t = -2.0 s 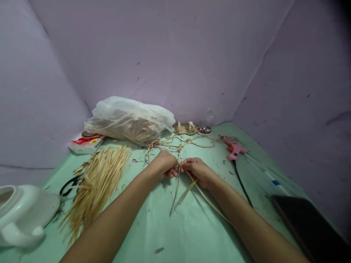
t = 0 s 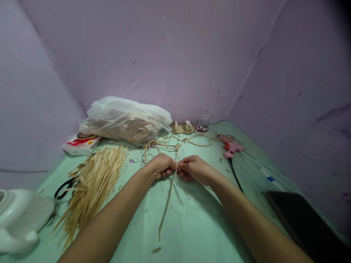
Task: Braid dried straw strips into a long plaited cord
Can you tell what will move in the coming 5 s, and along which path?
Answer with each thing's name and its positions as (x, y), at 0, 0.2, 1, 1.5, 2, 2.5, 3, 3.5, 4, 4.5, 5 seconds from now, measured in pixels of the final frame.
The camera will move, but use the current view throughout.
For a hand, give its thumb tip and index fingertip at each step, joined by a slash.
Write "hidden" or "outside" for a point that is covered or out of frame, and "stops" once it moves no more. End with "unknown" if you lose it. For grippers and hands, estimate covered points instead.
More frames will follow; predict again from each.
right hand: (178, 168)/(178, 170) (179, 166)/(181, 168) (182, 169)/(181, 167) (182, 168)/(181, 167) (182, 166)/(182, 166) (183, 166)/(183, 165) (182, 165)/(184, 164) (182, 166)/(184, 165) (186, 170)/(181, 170) (185, 173)/(184, 173) (190, 178)/(187, 180)

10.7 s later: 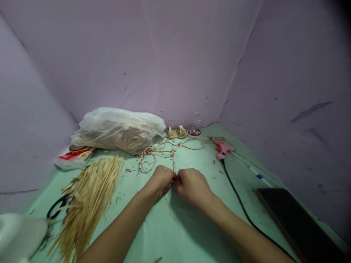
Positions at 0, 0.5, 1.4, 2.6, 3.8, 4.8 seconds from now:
left hand: (174, 179)/(171, 178) (175, 178)/(173, 179) (172, 186)/(173, 189) (174, 179)/(171, 179) (170, 181)/(171, 183) (174, 177)/(176, 181)

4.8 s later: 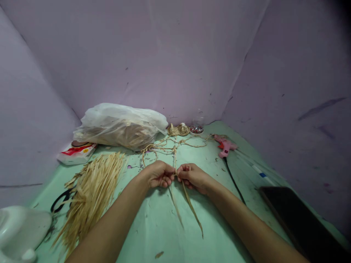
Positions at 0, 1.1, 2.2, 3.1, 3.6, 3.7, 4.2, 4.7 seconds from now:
left hand: (176, 174)/(178, 178) (175, 178)/(172, 178) (173, 179)/(174, 180) (178, 178)/(179, 180) (173, 180)/(173, 179) stops
right hand: (178, 177)/(178, 176) (180, 183)/(179, 188) (178, 178)/(178, 180) (177, 178)/(177, 180) (179, 177)/(176, 179) (180, 177)/(178, 179) (179, 187)/(176, 191) (179, 178)/(177, 179)

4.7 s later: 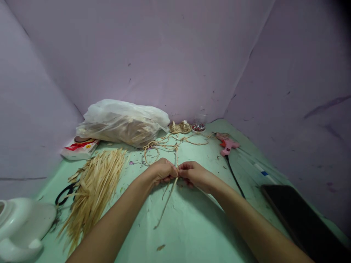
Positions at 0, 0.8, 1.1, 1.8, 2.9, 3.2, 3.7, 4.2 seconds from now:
single dried straw strip: hidden hidden hidden hidden hidden (143, 156) (152, 229) (156, 231)
left hand: (177, 177)/(176, 177) (152, 156)/(147, 160) (106, 153)/(107, 154) (130, 157)/(129, 153) (129, 161)/(128, 161) (140, 139)/(138, 141) (150, 178)/(150, 180) (151, 193)/(142, 197)

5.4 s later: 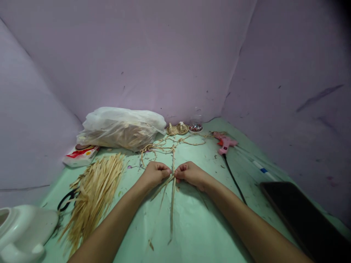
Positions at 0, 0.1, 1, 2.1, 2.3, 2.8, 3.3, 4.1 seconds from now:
left hand: (173, 172)/(171, 176) (171, 169)/(171, 174) (174, 176)/(172, 180) (174, 182)/(171, 187) (175, 185)/(175, 191) (172, 176)/(171, 179) (174, 176)/(175, 178) (171, 177)/(174, 171)

